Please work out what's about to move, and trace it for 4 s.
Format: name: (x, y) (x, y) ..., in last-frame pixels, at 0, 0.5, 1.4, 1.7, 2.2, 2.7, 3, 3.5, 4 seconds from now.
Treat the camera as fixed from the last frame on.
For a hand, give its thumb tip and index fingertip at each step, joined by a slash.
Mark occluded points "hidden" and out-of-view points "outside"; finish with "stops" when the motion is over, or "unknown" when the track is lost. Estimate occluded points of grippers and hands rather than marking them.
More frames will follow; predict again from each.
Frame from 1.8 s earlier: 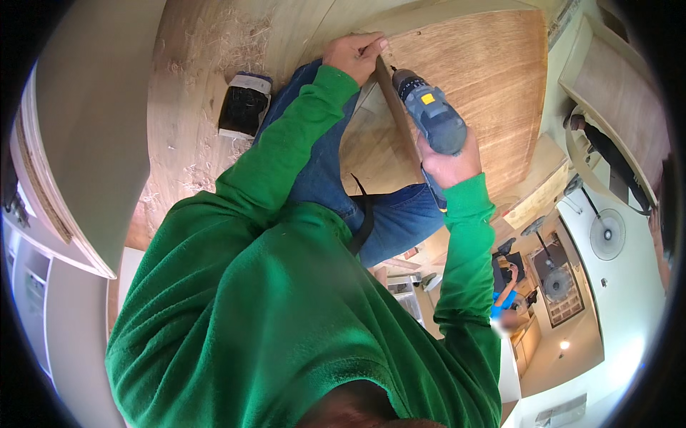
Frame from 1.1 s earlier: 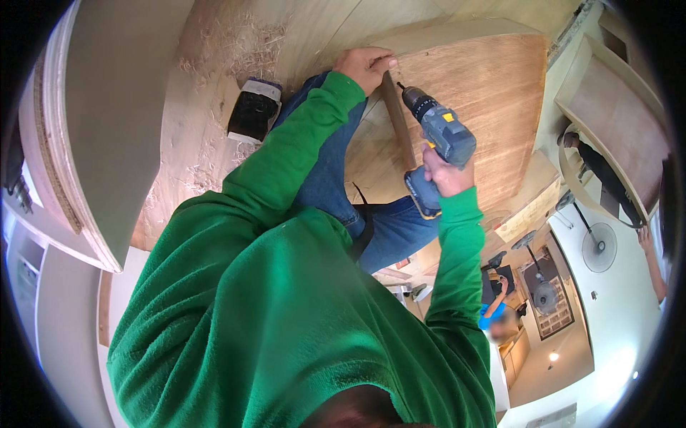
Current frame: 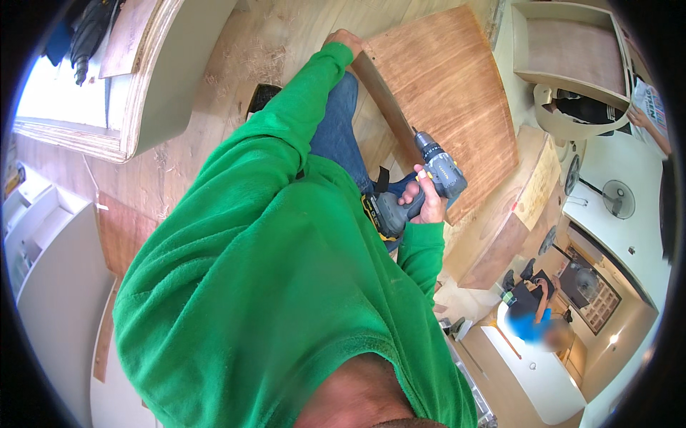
grey and yellow cordless drill: (431, 182) (435, 196) (436, 204) (435, 203) (433, 212) (421, 203) (428, 201) (433, 205) (424, 194)
left hand: (363, 45)/(359, 43) (362, 41)/(362, 39) (350, 41)/(350, 35) (354, 42)/(349, 36) (361, 38)/(352, 32) (428, 244)/(454, 203) (432, 239)/(451, 204) (437, 245)/(452, 212) (366, 56)/(355, 64)
right hand: (422, 171)/(418, 167) (428, 188)/(422, 183) (442, 204)/(426, 188) (444, 204)/(428, 189) (416, 212)/(419, 197) (387, 199)/(405, 185) (396, 198)/(405, 187) (403, 197)/(414, 190) (407, 189)/(412, 182)

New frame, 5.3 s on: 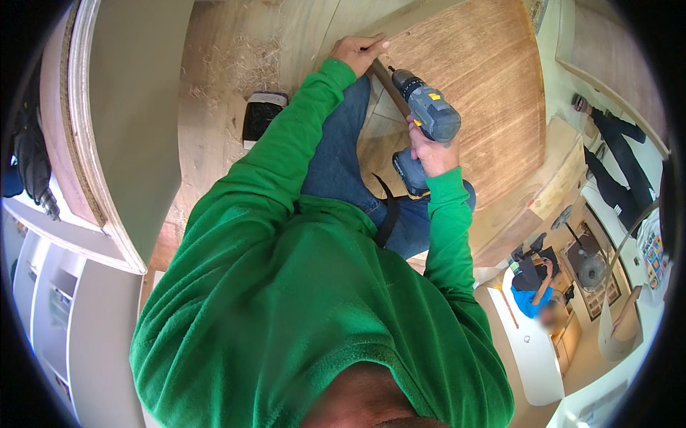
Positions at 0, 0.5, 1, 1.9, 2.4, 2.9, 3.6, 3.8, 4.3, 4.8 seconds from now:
grey and yellow cordless drill: (430, 116) (437, 101) (434, 103) (448, 192) (454, 202) (452, 200) (451, 193) (451, 193) (446, 210) (414, 265)
left hand: (388, 46)/(384, 39) (391, 47)/(387, 40) (394, 46)/(388, 38) (369, 44)/(358, 29) (369, 23)/(363, 16) (371, 23)/(368, 19) (372, 32)/(371, 22) (376, 29)/(375, 21) (373, 23)/(361, 19) (408, 48)/(386, 41)
right hand: (411, 126)/(410, 116) (426, 118)/(430, 106) (440, 124)/(440, 96) (429, 185)/(432, 176) (452, 195)/(450, 186) (454, 193)/(451, 185) (457, 186)/(453, 178) (458, 186)/(453, 178) (452, 202)/(449, 194) (423, 265)/(428, 256)

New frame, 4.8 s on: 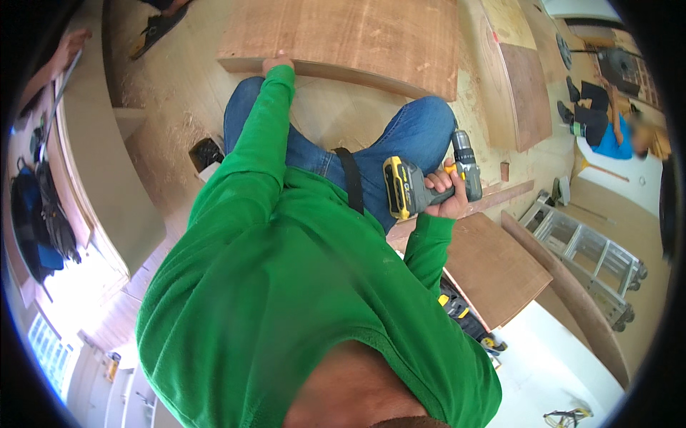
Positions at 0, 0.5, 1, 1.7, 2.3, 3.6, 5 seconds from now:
grey and yellow cordless drill: (448, 182) (472, 217) (469, 222) (463, 227) (462, 218) (462, 166) (427, 128)
small black screw: hidden hidden hidden hidden hidden (374, 119) (395, 99)
left hand: (282, 50)/(270, 63) (256, 29)/(249, 41) (411, 90)/(424, 78) (401, 95)/(407, 93) (402, 105)/(406, 96) (380, 111)/(381, 110) (391, 89)/(399, 97)
right hand: (456, 174)/(451, 161) (477, 215)/(473, 199) (471, 221)/(470, 204) (462, 224)/(461, 208) (461, 221)/(456, 203) (442, 169)/(452, 154) (411, 128)/(410, 125)

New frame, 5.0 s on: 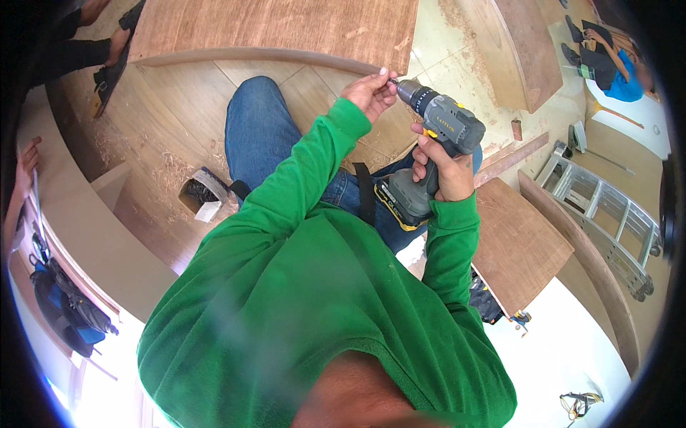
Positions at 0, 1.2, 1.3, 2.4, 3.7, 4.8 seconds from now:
grey and yellow cordless drill: (442, 131) (441, 82) (441, 82) (443, 73) (449, 91) (516, 140)
left hand: (382, 68)/(394, 76) (392, 65)/(404, 66) (392, 65)/(404, 67) (366, 58)/(372, 71) (376, 71)/(379, 87) (269, 35)/(238, 47)
right hand: (421, 136)/(418, 125) (418, 83)/(422, 89) (418, 83)/(421, 88) (423, 79)/(428, 82) (433, 92)/(430, 81) (521, 129)/(511, 129)

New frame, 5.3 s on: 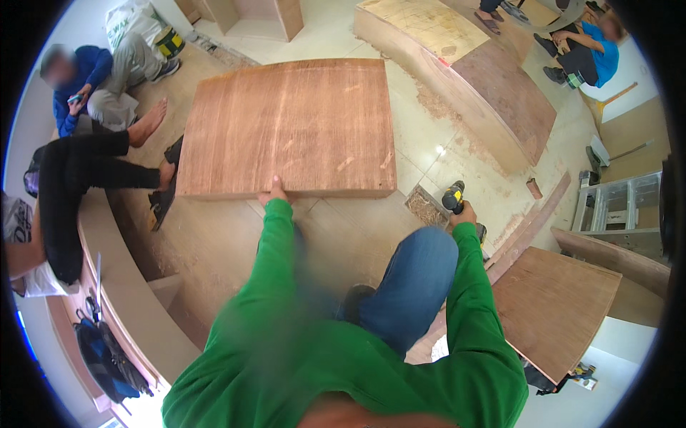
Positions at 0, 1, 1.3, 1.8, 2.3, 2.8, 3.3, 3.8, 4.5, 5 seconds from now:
grey and yellow cordless drill: (458, 204) hidden hidden (459, 189) stops
shallow plywood drawer box: (287, 128) (267, 130) (272, 130) (277, 167) (284, 179) (310, 194) (303, 183) stops
left hand: (277, 177)/(264, 186) (278, 183)/(260, 185) (251, 172)/(244, 171) (212, 179)/(203, 191) (225, 220)/(220, 229) (278, 166)/(261, 147) (371, 227)/(384, 208) (368, 226)/(382, 212) (321, 227)/(316, 199) (214, 313)/(212, 312)
right hand: (455, 213)/(461, 204) (374, 69)/(385, 63) (389, 99)/(403, 94) (375, 194)/(389, 189) (382, 257)/(389, 244) (380, 233)/(384, 217) (377, 246)/(380, 234) (372, 236)/(377, 227) (379, 273)/(377, 270) (374, 287)/(373, 280)

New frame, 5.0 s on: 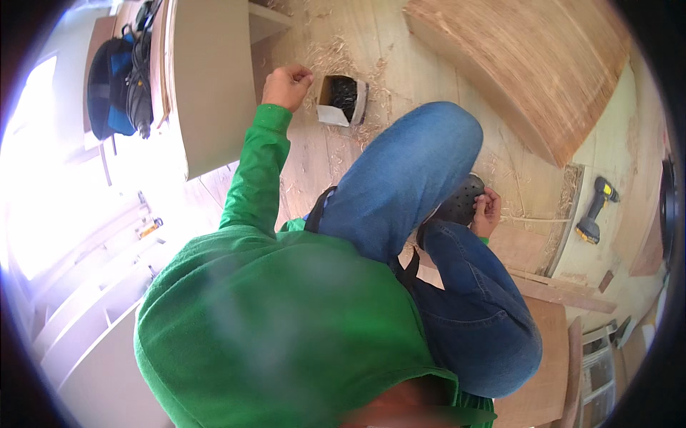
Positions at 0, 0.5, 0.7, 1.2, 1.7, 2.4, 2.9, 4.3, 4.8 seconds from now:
grey and yellow cordless drill: (596, 207) (596, 207) (596, 207) (596, 207) (600, 201) (581, 235) (536, 257) (593, 402) (576, 360)
left hand: (308, 78)/(305, 76) (355, 85)/(350, 83) (356, 89)/(352, 87) (347, 85)/(343, 83) (320, 80)/(312, 80) (391, 41)/(394, 43) (533, 183)/(529, 185) (548, 141)/(540, 124) (556, 142)/(542, 124)
right hand: (482, 195)/(485, 189) (483, 197)/(488, 189) (481, 200)/(486, 191) (548, 232)/(549, 231) (591, 212)/(598, 217) (595, 220)/(595, 219) (525, 248)/(530, 243) (599, 365)/(606, 353) (585, 328)/(590, 325)

